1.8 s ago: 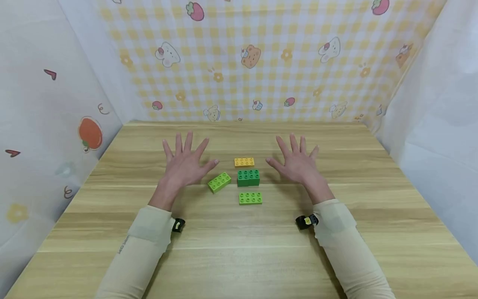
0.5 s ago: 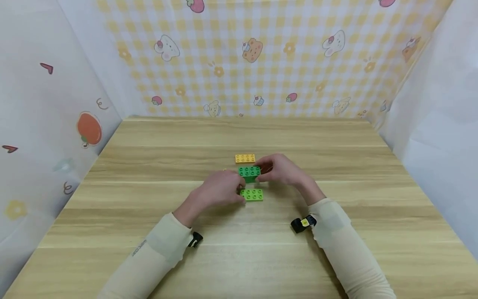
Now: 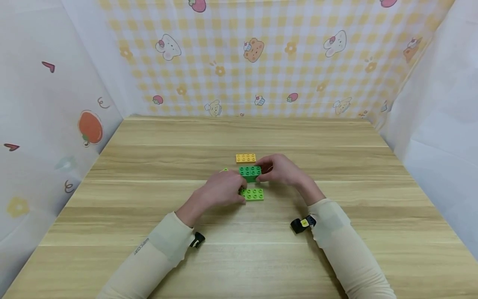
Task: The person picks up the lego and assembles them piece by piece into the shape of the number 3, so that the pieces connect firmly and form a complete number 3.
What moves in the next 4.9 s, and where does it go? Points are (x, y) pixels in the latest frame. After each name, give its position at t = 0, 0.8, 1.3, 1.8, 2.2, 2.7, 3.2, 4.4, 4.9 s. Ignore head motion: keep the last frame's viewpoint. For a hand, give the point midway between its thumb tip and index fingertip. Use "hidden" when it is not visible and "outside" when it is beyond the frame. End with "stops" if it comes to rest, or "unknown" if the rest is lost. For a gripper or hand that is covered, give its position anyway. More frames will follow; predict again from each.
dark green square lego brick: (256, 173) (257, 171) (260, 172) (261, 175) (258, 180) (256, 183) stops
right hand: (252, 175) (254, 173) (256, 173) (258, 175) (256, 181) (255, 185) (255, 187) stops

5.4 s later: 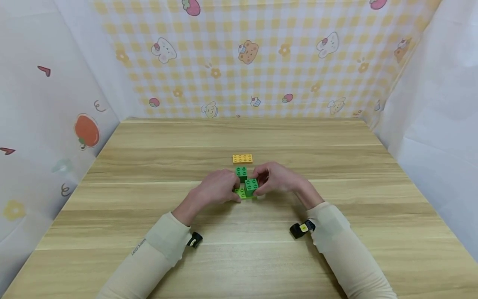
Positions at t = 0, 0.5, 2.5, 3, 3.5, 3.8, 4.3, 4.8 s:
light green rectangular lego piece: hidden hidden (221, 173) (225, 169) (233, 171) (237, 173) (241, 175) (244, 178)
left hand: (235, 200) (234, 198) (216, 176) (221, 174) (229, 174) (233, 175) (239, 177) (241, 181)

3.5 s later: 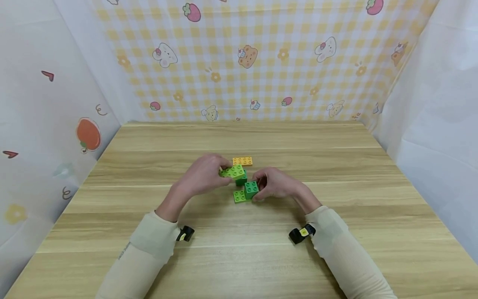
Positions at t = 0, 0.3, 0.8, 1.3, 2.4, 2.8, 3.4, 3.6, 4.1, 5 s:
light green rectangular lego piece: (233, 173) (237, 175) (241, 177) (244, 180) (245, 183) stops
left hand: (229, 176) (233, 177) (239, 179) (241, 183) (243, 186) (244, 186) (245, 186) (246, 186) (245, 187) (243, 190)

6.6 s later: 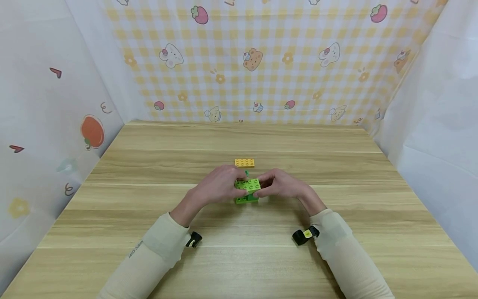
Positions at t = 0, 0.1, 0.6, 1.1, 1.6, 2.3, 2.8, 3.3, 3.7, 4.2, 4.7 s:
left hand: (245, 191) (245, 190) (245, 191) (243, 180) (237, 175) (240, 177) stops

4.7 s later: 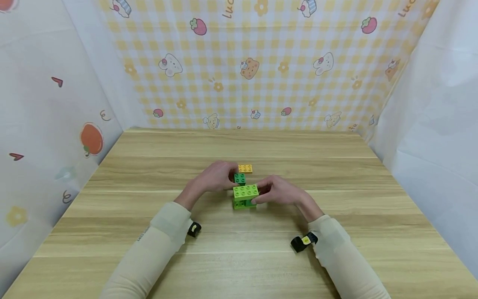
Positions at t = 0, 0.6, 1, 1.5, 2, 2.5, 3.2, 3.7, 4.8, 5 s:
left hand: (235, 184) (237, 180) (238, 177) (238, 176) (237, 174) (238, 172) (239, 173) (240, 174) (243, 176) (243, 177)

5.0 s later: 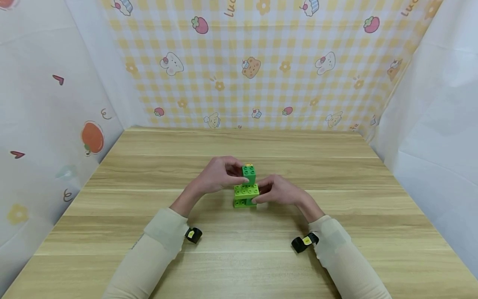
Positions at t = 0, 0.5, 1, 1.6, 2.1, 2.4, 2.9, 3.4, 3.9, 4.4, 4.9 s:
left hand: (245, 176) (245, 177) (244, 178) (245, 181) (246, 183) (247, 183) stops

